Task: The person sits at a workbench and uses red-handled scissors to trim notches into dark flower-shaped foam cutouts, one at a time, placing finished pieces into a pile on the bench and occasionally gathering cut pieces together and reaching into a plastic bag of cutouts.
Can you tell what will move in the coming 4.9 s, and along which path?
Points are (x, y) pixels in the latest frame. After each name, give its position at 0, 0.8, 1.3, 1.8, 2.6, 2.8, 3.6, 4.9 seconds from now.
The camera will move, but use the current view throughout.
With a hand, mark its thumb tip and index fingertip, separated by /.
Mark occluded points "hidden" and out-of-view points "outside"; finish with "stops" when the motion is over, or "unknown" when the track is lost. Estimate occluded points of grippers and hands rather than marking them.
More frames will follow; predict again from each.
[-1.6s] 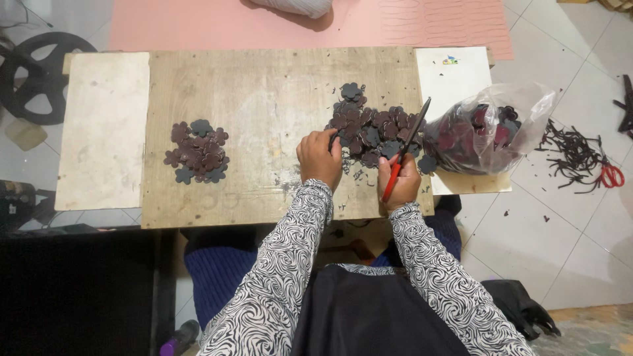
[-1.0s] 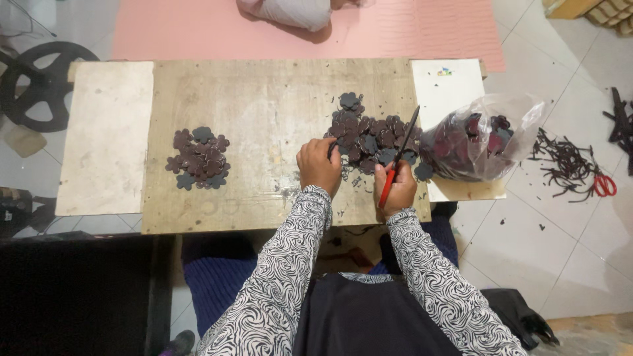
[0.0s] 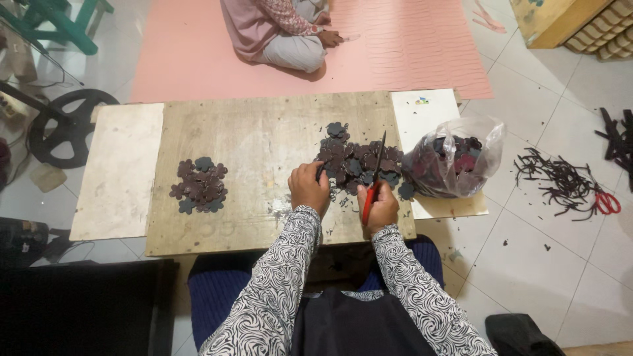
red-handled scissors: (375, 181) (368, 184) (369, 188) (372, 183) (363, 185) (360, 180) (355, 184) (377, 161)
dark brown flower cutout: (320, 170) (318, 174) (318, 179) (319, 177) (316, 176) (313, 174) (316, 156) (320, 172)
left hand: (324, 170)/(321, 160) (322, 173)/(320, 164) (321, 180)/(320, 169) (323, 176)/(320, 166) (320, 177)/(317, 167) (318, 175)/(315, 165) (309, 166)/(308, 146) (313, 187)/(313, 184)
right hand: (357, 183)/(368, 185) (354, 188)/(365, 188) (354, 192)/(366, 191) (354, 187)/(365, 188) (347, 188)/(359, 189) (345, 187)/(356, 187) (341, 189)/(353, 189) (331, 182)/(342, 174)

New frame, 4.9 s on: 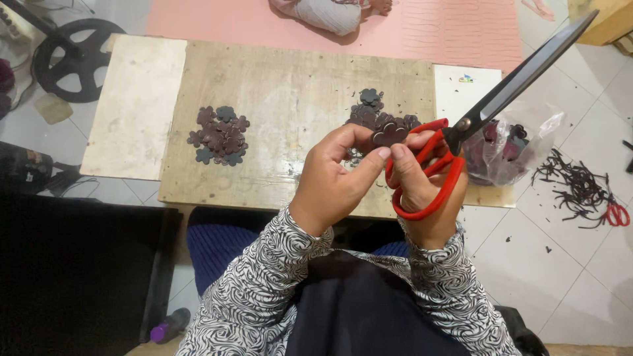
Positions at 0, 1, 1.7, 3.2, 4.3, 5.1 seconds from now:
red-handled scissors: (461, 130) (390, 180) (389, 182) (387, 184) (392, 185) (387, 182)
dark brown flower cutout: (390, 133) (390, 139) (390, 141) (386, 148) (388, 158) (382, 158)
left hand: (382, 150)/(379, 146) (384, 148)/(378, 154) (383, 155)/(380, 159) (378, 152)/(376, 145) (383, 162)/(382, 153) (380, 160)/(374, 160)
right hand: (399, 148)/(412, 141) (375, 221)/(366, 174) (383, 218)/(362, 170) (391, 220)/(359, 178) (397, 220)/(360, 180) (390, 216)/(357, 179)

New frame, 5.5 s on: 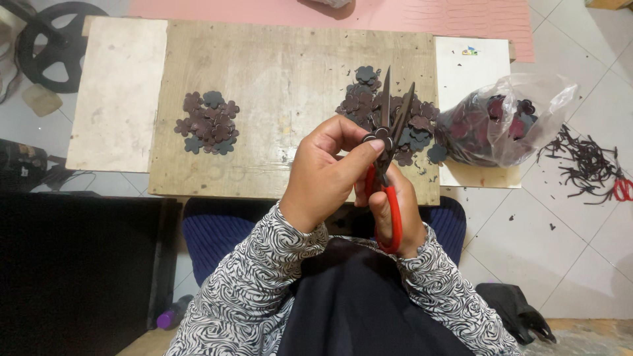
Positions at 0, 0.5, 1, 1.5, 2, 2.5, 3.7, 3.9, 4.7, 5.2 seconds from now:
red-handled scissors: (382, 166) (385, 163) (384, 166) (382, 167) (378, 172) (376, 173) (374, 172) (374, 172) (436, 136) (436, 107)
dark brown flower cutout: (379, 141) (384, 142) (380, 142) (379, 145) (368, 146) (361, 144) (361, 142) (358, 141) (366, 144) (338, 131)
left hand: (377, 144)/(370, 144) (380, 145)/(373, 145) (379, 143)/(379, 139) (378, 145)/(377, 146) (370, 146)/(368, 145) (364, 142)/(362, 146) (363, 142)/(360, 144) (361, 140)/(360, 141) (365, 153)/(363, 147) (337, 142)/(337, 137)
right hand: (380, 203)/(355, 168) (380, 196)/(359, 176) (380, 198)/(359, 183) (381, 203)/(354, 178) (376, 204)/(356, 184) (374, 204)/(355, 188) (374, 202)/(351, 183) (372, 201)/(356, 191) (384, 156)/(390, 146) (381, 115)/(395, 108)

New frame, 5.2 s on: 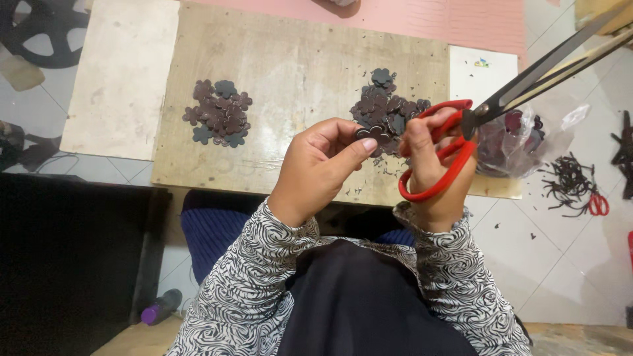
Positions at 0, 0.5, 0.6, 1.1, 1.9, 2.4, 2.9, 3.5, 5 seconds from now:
red-handled scissors: (472, 119) (439, 103) (435, 103) (460, 125) (385, 173) (385, 173) (387, 171) (386, 171) (392, 174)
dark brown flower cutout: (371, 134) (358, 127) (353, 130) (376, 133) (378, 130) (379, 135) (384, 133) (377, 133) (386, 152)
left hand: (370, 145)/(368, 141) (357, 149)/(345, 144) (365, 152)/(353, 151) (373, 151)/(371, 140) (371, 141)/(362, 137) (374, 147)/(363, 144) (378, 146)/(367, 146) (373, 145)/(363, 142) (383, 152)/(379, 150)
right hand: (415, 122)/(429, 117) (372, 127)/(391, 110) (370, 128)/(390, 114) (394, 138)/(409, 129) (382, 213)/(360, 170) (384, 210)/(356, 173) (386, 205)/(360, 175) (387, 206)/(363, 185) (402, 214)/(359, 175)

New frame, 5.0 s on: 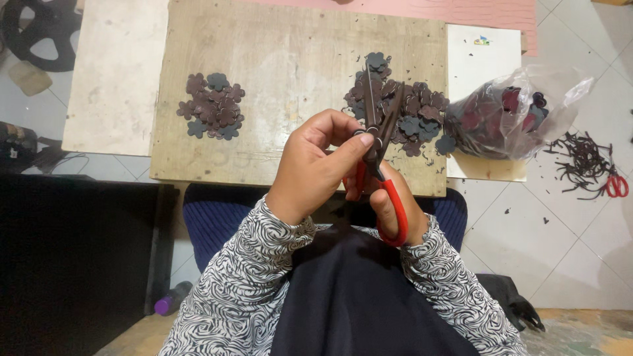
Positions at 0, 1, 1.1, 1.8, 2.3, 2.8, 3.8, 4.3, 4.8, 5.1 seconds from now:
right hand: (382, 200)/(346, 163) (376, 201)/(346, 174) (377, 202)/(346, 173) (375, 193)/(351, 170) (372, 193)/(351, 179) (372, 193)/(350, 180) (379, 192)/(352, 178) (377, 190)/(355, 182) (380, 195)/(351, 174) (379, 194)/(350, 168)

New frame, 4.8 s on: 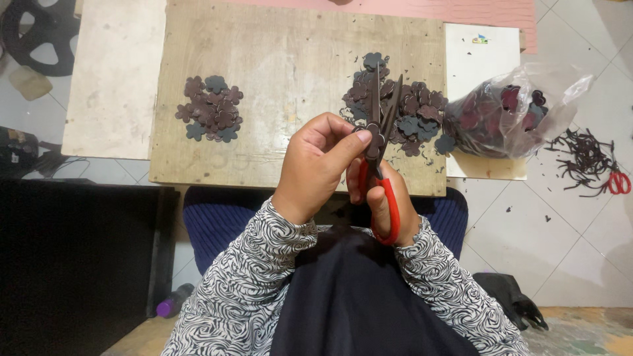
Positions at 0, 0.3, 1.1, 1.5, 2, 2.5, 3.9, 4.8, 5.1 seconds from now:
red-handled scissors: (374, 161) (375, 160) (372, 161) (371, 160) (370, 160) (370, 162) (363, 163) (360, 168) (361, 168)
dark brown flower cutout: (368, 137) (368, 136) (356, 128) (350, 120) (350, 119) (357, 128) (349, 125) (349, 131) (349, 131)
left hand: (362, 136)/(356, 138) (362, 135)/(355, 138) (351, 126)/(347, 124) (349, 124)/(346, 110) (349, 123)/(341, 117) (354, 131)/(346, 126) (347, 130)/(351, 109) (347, 137)/(335, 113) (348, 137)/(333, 114)
right hand: (380, 197)/(350, 175) (379, 196)/(349, 169) (369, 192)/(352, 181) (368, 188)/(355, 184) (366, 186)/(352, 182) (372, 195)/(343, 166) (362, 198)/(340, 171) stops

